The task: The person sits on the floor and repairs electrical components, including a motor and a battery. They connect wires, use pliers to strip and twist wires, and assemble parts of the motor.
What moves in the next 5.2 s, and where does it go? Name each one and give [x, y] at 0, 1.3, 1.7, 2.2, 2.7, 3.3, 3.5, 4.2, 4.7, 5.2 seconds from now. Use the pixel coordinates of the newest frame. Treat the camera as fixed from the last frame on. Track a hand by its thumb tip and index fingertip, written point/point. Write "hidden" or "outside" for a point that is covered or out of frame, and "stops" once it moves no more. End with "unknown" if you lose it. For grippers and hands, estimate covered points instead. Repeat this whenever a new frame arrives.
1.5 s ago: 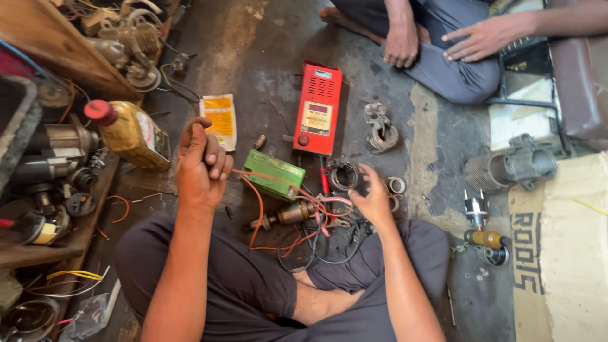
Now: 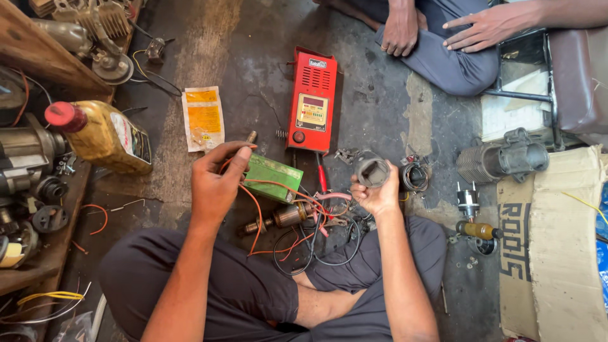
grey motor housing with brush plate: [371, 172] [331, 193] [292, 182] [289, 181] [293, 183] [282, 176] [278, 175] [269, 173] [274, 174] [275, 174]
orange wire: [255, 198] [270, 206] [270, 209] [278, 214] [265, 214] stops
left hand: [246, 152]/[252, 147] [337, 334]/outside [352, 333]/[368, 328] [259, 148]/[268, 139] [277, 194]/[284, 159] [279, 197]/[285, 150] [279, 194]/[284, 150] [269, 197]/[276, 149] [260, 198]/[282, 151] [264, 192]/[279, 149]
right hand: [390, 159]/[361, 166] [313, 212]/[347, 167] [278, 204]/[294, 155] [321, 245]/[311, 234] [301, 210]/[315, 159] [290, 185]/[291, 167] [289, 188]/[289, 171] [281, 190]/[279, 178] [278, 191]/[296, 152] [278, 189]/[280, 173]

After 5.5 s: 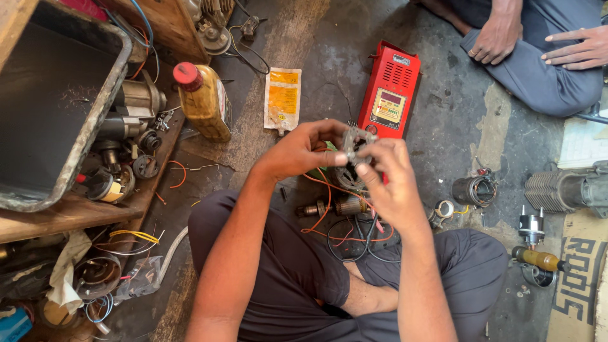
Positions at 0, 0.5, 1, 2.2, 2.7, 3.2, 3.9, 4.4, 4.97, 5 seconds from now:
grey motor housing with brush plate: [355, 155] [353, 161] [354, 159] [343, 159] stops
orange wire: [329, 195] [329, 195] [321, 179] [324, 186] [321, 189] [321, 190] [321, 187] [327, 189] [366, 212] [378, 206]
pale pink wire lead: hidden hidden hidden [371, 212] [376, 208] [403, 211] [386, 179] [367, 196] [397, 223] [398, 223]
left hand: [344, 162]/[354, 138] [338, 124]/[331, 139] [338, 146]/[326, 153] [273, 132]/[283, 135] [304, 172]/[305, 172] [307, 182]/[306, 183] [305, 182]/[310, 178] [304, 186]/[311, 183] [364, 229]/[364, 229] [373, 234]/[373, 233]
right hand: [359, 168]/[362, 155] [344, 189]/[356, 167] [328, 194]/[329, 180] [382, 239]/[374, 223] [390, 215]/[393, 206] [445, 199]/[460, 189] [383, 180]/[404, 156] [375, 193]/[380, 178] [417, 214]/[420, 205] [412, 211]/[415, 201]

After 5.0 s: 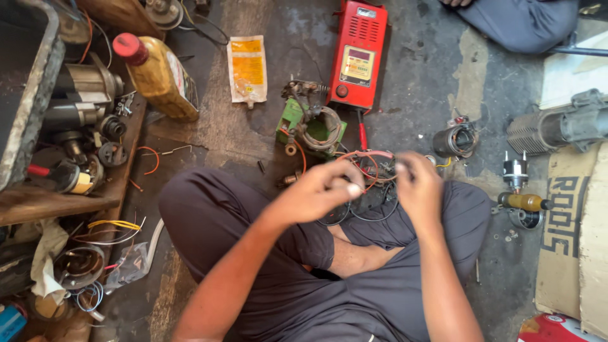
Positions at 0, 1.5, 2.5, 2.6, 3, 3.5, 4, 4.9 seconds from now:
red-handled pliers: [382, 161] [424, 191] [438, 193] [459, 190] [404, 189] [427, 193] [460, 168] [407, 142]
orange wire: [361, 163] [381, 136] [366, 151] [367, 157] [389, 141] [363, 154] [360, 158] [345, 144]
pale pink wire lead: [382, 178] [405, 179] [416, 183] [426, 176] [396, 160] [406, 183] [380, 182] [380, 169]
left hand: [357, 192]/[358, 191] [404, 175]/[401, 177] [411, 184]/[409, 187] [409, 182]/[398, 208] [397, 157]/[398, 149] [416, 200]/[399, 186] [409, 177]/[379, 184] [364, 155]/[365, 153]
right hand: [401, 167]/[403, 156] [423, 221]/[418, 200] [437, 206]/[430, 192] [437, 208]/[435, 192] [392, 217]/[392, 199] [418, 232]/[415, 217] [440, 215]/[438, 191] [400, 161]/[412, 155]

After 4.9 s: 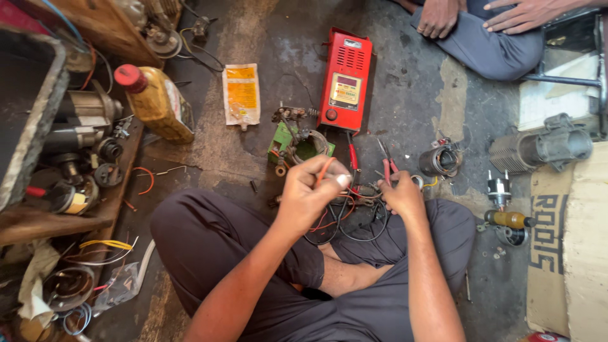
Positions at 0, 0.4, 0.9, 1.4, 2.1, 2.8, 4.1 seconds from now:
red-handled pliers: [389, 167] [379, 156] [379, 156] [379, 156] [379, 156] [379, 156] hidden
orange wire: [326, 169] [272, 196] [284, 194] [288, 194] [288, 185] [289, 187] [290, 190]
pale pink wire lead: [359, 193] [370, 182] [368, 179] [339, 161] [318, 116] [318, 114] [330, 138]
left hand: [343, 180]/[344, 178] [251, 163]/[253, 155] [280, 172]/[278, 168] [283, 171]/[280, 169] stops
right hand: [384, 185]/[395, 179] [413, 177]/[418, 165] [400, 182]/[397, 170] [343, 123]/[346, 117] [309, 112]/[310, 107] [311, 114]/[312, 105] [325, 138]/[327, 130]

